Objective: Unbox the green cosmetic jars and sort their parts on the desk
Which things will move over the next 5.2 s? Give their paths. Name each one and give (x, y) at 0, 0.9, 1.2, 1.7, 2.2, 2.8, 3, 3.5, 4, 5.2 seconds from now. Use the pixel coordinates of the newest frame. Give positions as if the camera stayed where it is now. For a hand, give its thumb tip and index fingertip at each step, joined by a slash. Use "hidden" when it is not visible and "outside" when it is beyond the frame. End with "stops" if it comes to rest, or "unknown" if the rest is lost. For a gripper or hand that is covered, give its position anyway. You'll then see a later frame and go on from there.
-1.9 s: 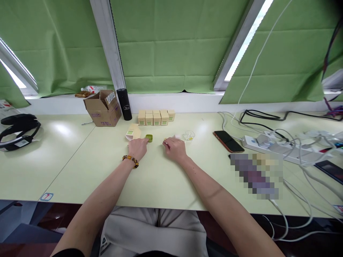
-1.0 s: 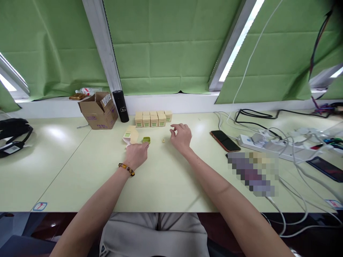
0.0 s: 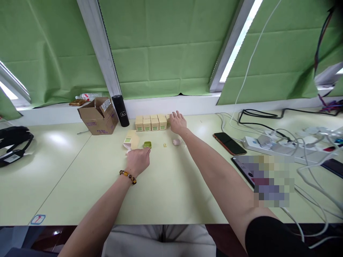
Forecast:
small yellow carton: (169, 119) (166, 134) (159, 158) (158, 157) (158, 157) (159, 157) (159, 157) (160, 157) stops
left hand: (148, 151)/(147, 154) (145, 149)/(146, 150) (146, 150)/(148, 149) (153, 159)/(155, 144) (154, 160)/(154, 144) (144, 157)/(149, 146) (144, 157)/(150, 146) (164, 167)/(155, 154) (153, 158)/(157, 151) (157, 160)/(164, 151)
right hand: (171, 124)/(170, 116) (166, 136)/(166, 126) (159, 166)/(160, 147) (160, 162)/(163, 149) (161, 162)/(163, 150) (172, 157)/(167, 149) (172, 163)/(165, 148) (169, 163)/(164, 149) (168, 161)/(168, 149) (164, 162)/(167, 144)

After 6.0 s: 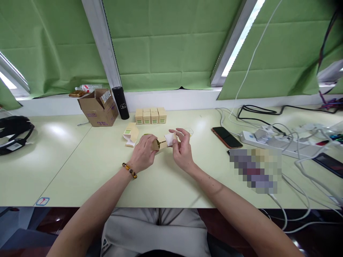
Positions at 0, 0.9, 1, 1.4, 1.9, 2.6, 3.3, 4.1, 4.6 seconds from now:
small yellow carton: (160, 143) (160, 141) (161, 141) (160, 141) (158, 140) (159, 142) (154, 134) (148, 131) (158, 138)
green jar lid with pink puff: hidden hidden hidden hidden (155, 140) (161, 139) (168, 137) (162, 148) (163, 150)
clear plastic jar body: hidden hidden hidden hidden hidden hidden (170, 141) (162, 152) hidden
left hand: (155, 149)/(158, 139) (156, 149)/(160, 137) (155, 149)/(160, 135) (156, 148)/(158, 132) (152, 145)/(153, 129) (153, 148)/(165, 137) (147, 142)/(154, 129) (142, 133)/(145, 127) (149, 137)/(153, 131)
right hand: (174, 139)/(176, 130) (180, 138)/(174, 132) (179, 139)/(171, 135) (172, 144)/(163, 143) (165, 150)/(161, 150) (167, 143)/(163, 143) (174, 135)/(175, 137) (165, 144)/(164, 146) (163, 143)/(161, 142)

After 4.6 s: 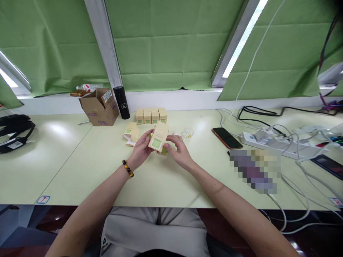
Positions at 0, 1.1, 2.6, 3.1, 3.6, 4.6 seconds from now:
small yellow carton: (159, 138) (163, 135) (161, 137) (161, 137) (162, 134) (156, 130)
left hand: (150, 136)/(154, 131) (159, 145)/(157, 132) (159, 148)/(155, 130) (159, 149)/(155, 130) (161, 147)/(155, 130) (154, 138)/(152, 126)
right hand: (163, 143)/(161, 142) (165, 140)/(165, 137) (163, 141)/(164, 136) (164, 141)/(164, 136) (167, 137)/(164, 136) (156, 133)/(156, 133)

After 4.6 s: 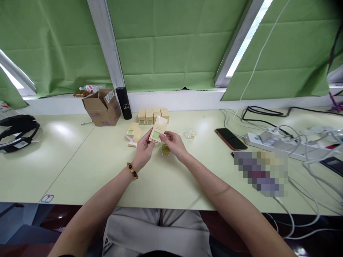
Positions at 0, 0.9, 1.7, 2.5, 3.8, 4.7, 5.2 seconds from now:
small yellow carton: (158, 131) (164, 129) (165, 130) (161, 133) (162, 136) (155, 138) (135, 120)
left hand: (156, 139)/(154, 127) (157, 138)/(151, 132) (154, 139)/(153, 130) (158, 142)/(152, 134) (158, 141)/(156, 138) (148, 141)/(148, 141) (132, 128)/(129, 128)
right hand: (159, 134)/(158, 134) (164, 132)/(165, 132) (169, 129)/(165, 136) (164, 133)/(165, 134) (163, 136)/(162, 136) (171, 136)/(170, 128) (181, 136)/(179, 134)

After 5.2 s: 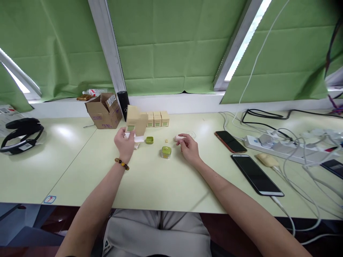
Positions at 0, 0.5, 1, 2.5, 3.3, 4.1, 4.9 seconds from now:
small yellow carton: (136, 123) (128, 131) (123, 136) stops
green jar lid with pink puff: (166, 151) (166, 151) (166, 151) (165, 146) (166, 147) (162, 148) (159, 150)
clear plastic jar body: (166, 156) (166, 156) (166, 156) (164, 151) (171, 149) (164, 152) (162, 153)
right hand: (180, 139)/(179, 137) (179, 138)/(177, 137) (178, 139)/(177, 138) (165, 154)/(165, 144) (165, 154)/(173, 145) (167, 149)/(164, 147) (164, 153)/(162, 146)

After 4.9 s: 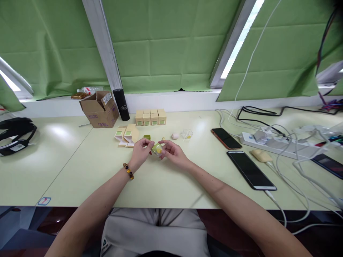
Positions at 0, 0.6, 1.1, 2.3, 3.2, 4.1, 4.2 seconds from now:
green jar lid with pink puff: (156, 148) (156, 148) (148, 142) stops
clear plastic jar body: (159, 151) (159, 152) (163, 147) (192, 125) (191, 134) (187, 133) (186, 132)
left hand: (155, 141)/(152, 146) (154, 139)/(151, 145) (144, 136)/(144, 140) stops
right hand: (161, 151)/(159, 144) (161, 149)/(160, 142) (167, 146)/(163, 139) (192, 129)/(194, 122) (191, 138)/(189, 130) (187, 131)/(186, 127) (184, 130)/(182, 126)

